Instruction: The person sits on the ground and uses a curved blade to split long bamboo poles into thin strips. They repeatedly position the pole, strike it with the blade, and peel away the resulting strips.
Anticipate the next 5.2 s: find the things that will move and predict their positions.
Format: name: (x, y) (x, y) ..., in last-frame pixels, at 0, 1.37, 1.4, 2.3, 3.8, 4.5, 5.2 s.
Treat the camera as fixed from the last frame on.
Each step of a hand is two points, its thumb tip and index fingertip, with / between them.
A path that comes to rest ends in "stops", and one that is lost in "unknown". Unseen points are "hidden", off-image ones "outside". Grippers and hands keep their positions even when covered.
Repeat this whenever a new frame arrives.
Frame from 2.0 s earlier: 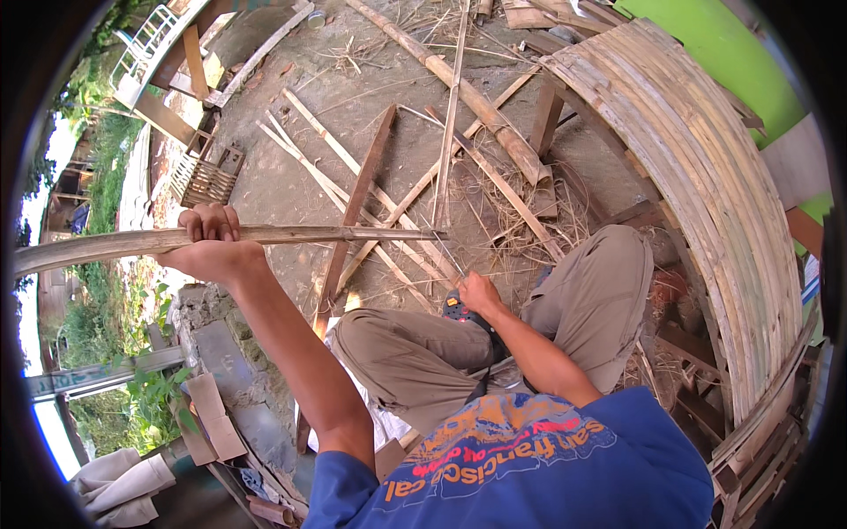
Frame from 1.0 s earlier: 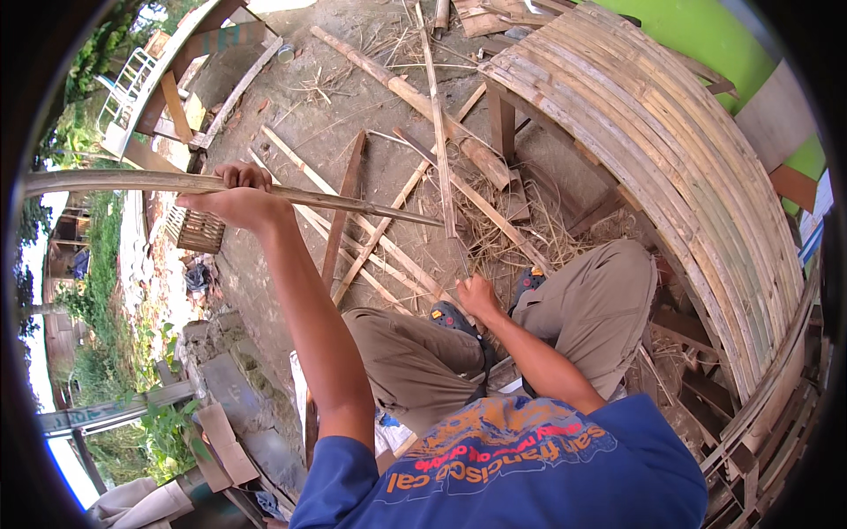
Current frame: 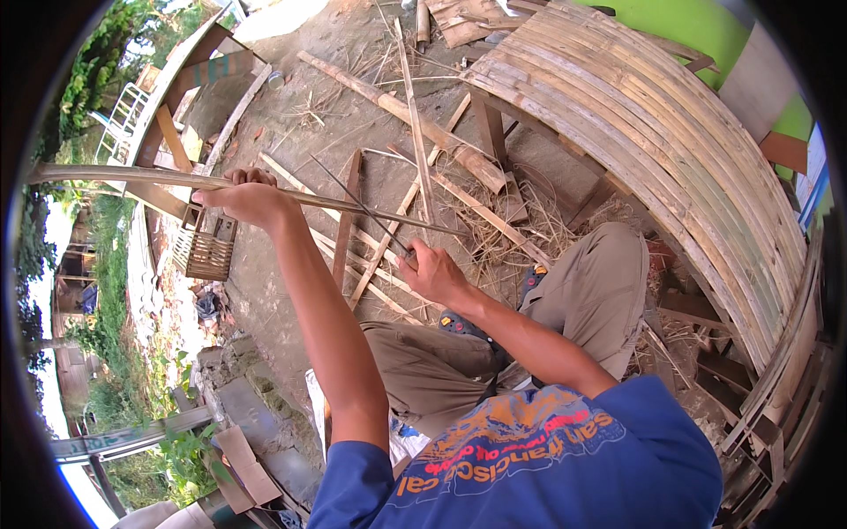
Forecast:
long split bamboo slat: (225, 184) (219, 181) (213, 181) (185, 148) (199, 106) (190, 180) (188, 191)
machete with wooden handle: (364, 209) (479, 261) (477, 260) (424, 204) (238, 90) (471, 241) (469, 252)
left hand: (195, 203)/(237, 176) (193, 197)/(238, 181) (197, 195)/(241, 179) (198, 163)/(217, 153) (264, 144)/(274, 163) (203, 183)/(223, 188) (187, 187)/(197, 202)
right hand: (403, 260)/(417, 257) (480, 288)/(491, 291) (479, 288)/(491, 291) (440, 261)/(452, 248) (335, 200)/(309, 112) (488, 278)/(485, 246) (471, 273)/(473, 255)

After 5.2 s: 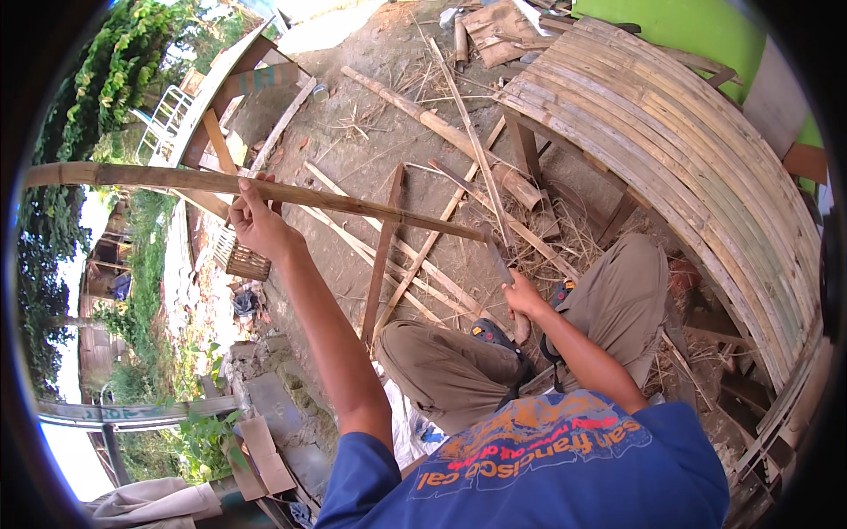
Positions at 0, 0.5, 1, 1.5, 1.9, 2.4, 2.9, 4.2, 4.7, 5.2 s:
long split bamboo slat: (245, 186) (254, 167) (256, 146) (260, 139) (301, 147) (308, 161) (275, 178) (278, 253) (302, 282) (322, 273)
machete with wooden handle: (502, 264) (506, 262) (519, 236) (554, 224) (538, 252) (498, 270) (523, 246) (412, 228) (440, 251) (467, 260)
left hand: (244, 183)/(253, 197) (303, 177)/(302, 156) (330, 184)/(350, 171) (236, 141)/(261, 111) (284, 142)/(298, 128) (282, 148)/(300, 134) (225, 173)/(270, 159) (345, 264)/(372, 247) (342, 281)/(362, 262) (337, 280)/(360, 261)
right hand: (503, 284)/(506, 267) (511, 291)/(517, 271) (533, 280)/(537, 254) (554, 272)/(568, 241) (544, 307)/(559, 268) (507, 351)/(524, 290) (518, 317)/(542, 278) (451, 296)/(448, 257) (467, 300)/(463, 264) (494, 303)/(493, 274)

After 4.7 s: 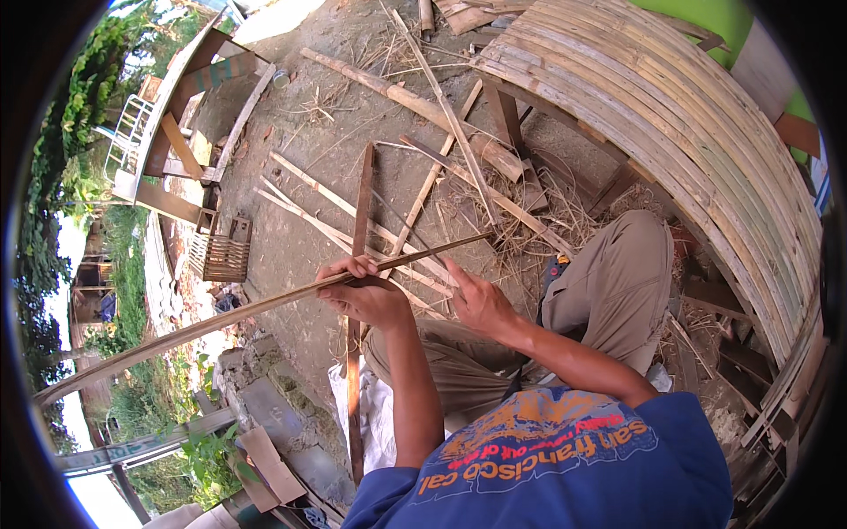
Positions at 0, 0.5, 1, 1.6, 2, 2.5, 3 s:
long split bamboo slat: (271, 303) (291, 289) (287, 286) (270, 236) (238, 234) (172, 213) (234, 68)
machete with wooden handle: (421, 241) (451, 244) (487, 236) (502, 248) (506, 245) (512, 228) (580, 129)
left hand: (315, 295)/(335, 268) (310, 294)/(332, 267) (306, 292)/(326, 262) (349, 225)/(348, 214) (317, 208)/(319, 207) (190, 249)/(230, 217) (227, 83)/(268, 93)
right hand: (456, 291)/(448, 252) (485, 288)/(480, 256) (505, 286)/(505, 260) (514, 287)/(514, 262) (521, 286)/(526, 266) (520, 258)/(534, 234) (584, 209)/(593, 221)

